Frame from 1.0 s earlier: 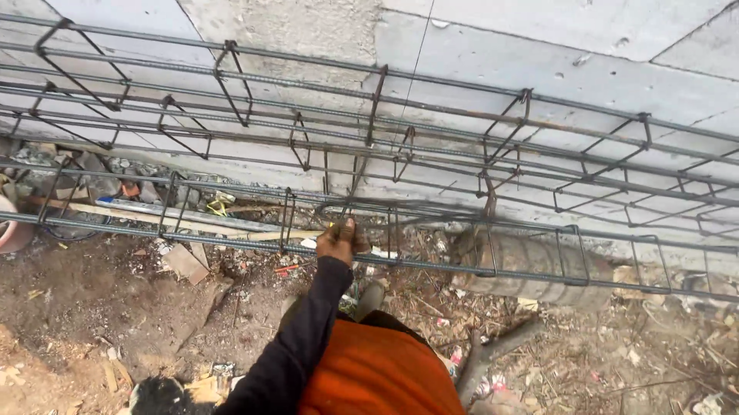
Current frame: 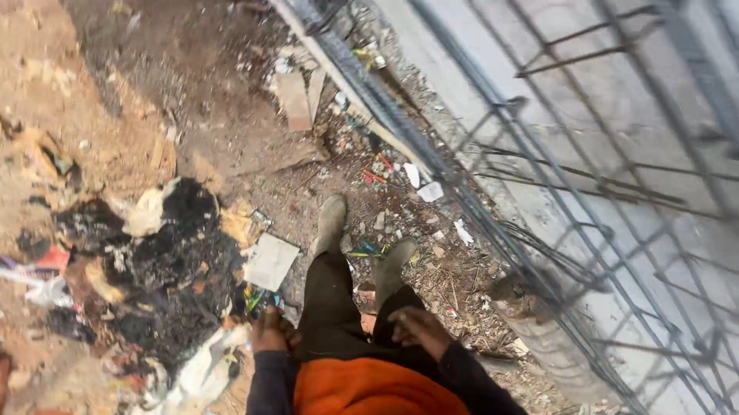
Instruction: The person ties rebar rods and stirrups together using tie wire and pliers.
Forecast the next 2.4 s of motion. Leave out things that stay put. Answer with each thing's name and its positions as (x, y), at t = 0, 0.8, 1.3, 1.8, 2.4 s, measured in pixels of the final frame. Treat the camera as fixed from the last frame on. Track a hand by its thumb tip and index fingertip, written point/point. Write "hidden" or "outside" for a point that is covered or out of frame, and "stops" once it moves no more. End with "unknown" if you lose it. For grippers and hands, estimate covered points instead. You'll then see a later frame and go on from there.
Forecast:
orange-handled wire cutters: (380, 173) (380, 173) (435, 145) (426, 159) (444, 155)
bundle of tie wire: hidden (468, 227) (463, 229) (460, 224) (437, 177)
left hand: (275, 315)/(282, 320) (396, 136)/(398, 138) (393, 131)/(407, 126) (386, 161)/(387, 154) (408, 161)/(418, 152)
right hand: (407, 320)/(398, 326) (473, 227)/(476, 226) (471, 239)/(470, 239) (483, 218)/(478, 223) (439, 190)/(451, 186)

